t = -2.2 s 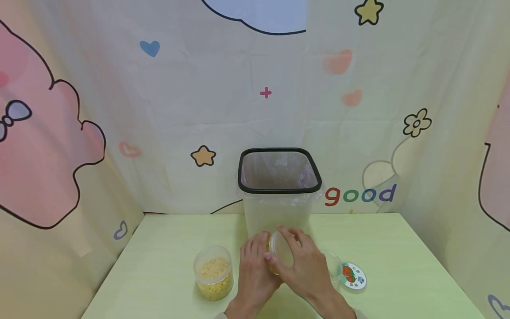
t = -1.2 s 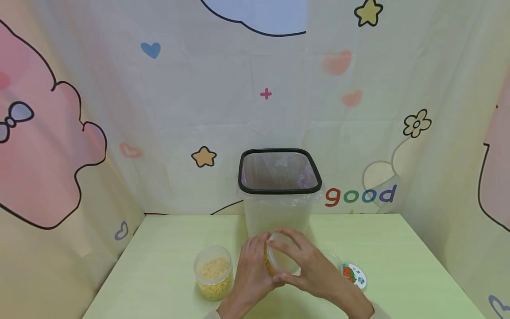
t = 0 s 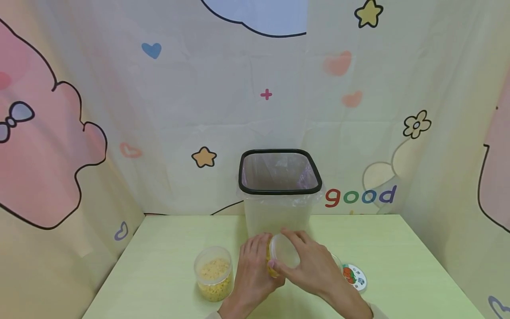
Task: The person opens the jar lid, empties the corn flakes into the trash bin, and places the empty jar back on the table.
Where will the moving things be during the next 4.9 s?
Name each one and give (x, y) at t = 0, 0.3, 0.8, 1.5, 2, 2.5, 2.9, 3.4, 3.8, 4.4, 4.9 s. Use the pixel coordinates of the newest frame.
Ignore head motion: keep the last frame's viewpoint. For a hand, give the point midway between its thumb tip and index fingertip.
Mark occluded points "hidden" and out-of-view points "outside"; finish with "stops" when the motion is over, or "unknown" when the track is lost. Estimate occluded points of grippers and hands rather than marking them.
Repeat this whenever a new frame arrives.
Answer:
right hand: (276, 240) (275, 244) (278, 257) (277, 237) (275, 239) (276, 250) (278, 255) (277, 236) (277, 235) (275, 244) (278, 254)

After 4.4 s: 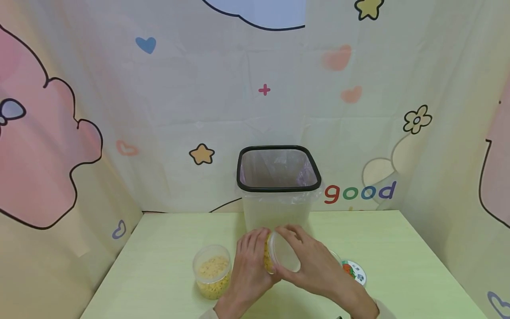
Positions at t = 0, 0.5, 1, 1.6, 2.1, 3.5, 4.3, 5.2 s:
right hand: (274, 241) (277, 252) (273, 239) (275, 233) (272, 242) (278, 234) (278, 250) (272, 237)

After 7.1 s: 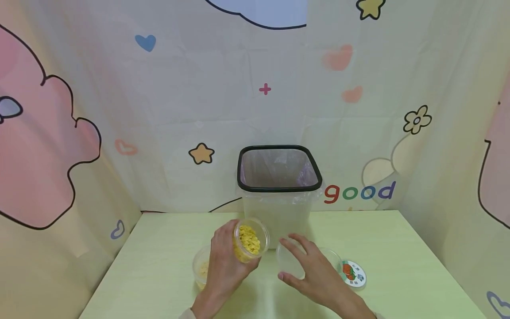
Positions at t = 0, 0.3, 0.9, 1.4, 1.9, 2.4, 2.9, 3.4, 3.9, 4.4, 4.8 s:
clear plastic jar: (248, 241) (247, 241) (247, 241) (247, 241) (248, 241) (247, 242) (244, 239) (242, 236) (240, 228) (240, 218) (240, 206)
translucent round jar lid: (291, 258) (288, 266) (285, 277) (285, 282) (286, 284) (286, 285) stops
left hand: (252, 234) (250, 234) (251, 234) (251, 235) (251, 235) (250, 234) (248, 234) (245, 230) (243, 222) (243, 212) (243, 202)
right hand: (278, 252) (276, 260) (273, 271) (275, 275) (276, 279) (275, 282) (272, 276) (270, 269) (271, 255) (279, 229) (284, 211)

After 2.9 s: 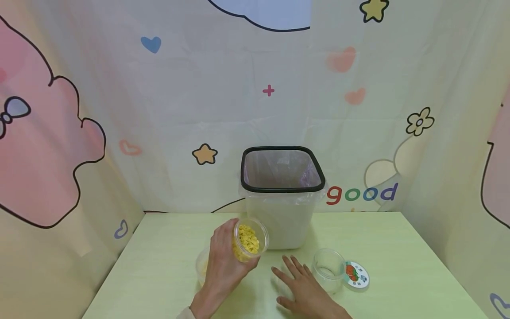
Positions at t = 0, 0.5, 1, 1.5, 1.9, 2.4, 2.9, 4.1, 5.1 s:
clear plastic jar: (248, 239) (245, 236) (243, 228) (244, 218) (244, 206) (247, 188) (250, 171) (254, 155) (257, 150)
left hand: (251, 234) (248, 230) (247, 222) (247, 212) (247, 202) (249, 185) (252, 170) (258, 153) (262, 149)
right hand: (274, 276) (273, 269) (275, 256) (283, 230) (288, 211) (297, 187) (300, 171) (312, 159) (313, 162)

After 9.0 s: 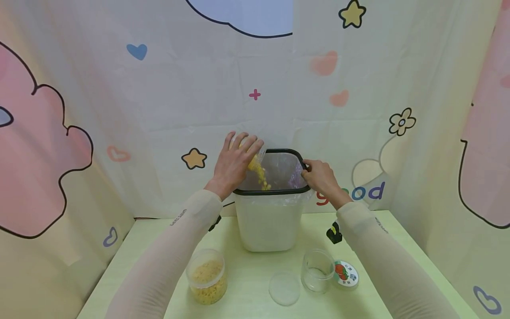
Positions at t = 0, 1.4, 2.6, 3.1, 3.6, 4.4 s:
left hand: (255, 153) (257, 152) (258, 156) (258, 158) (259, 159) (263, 161)

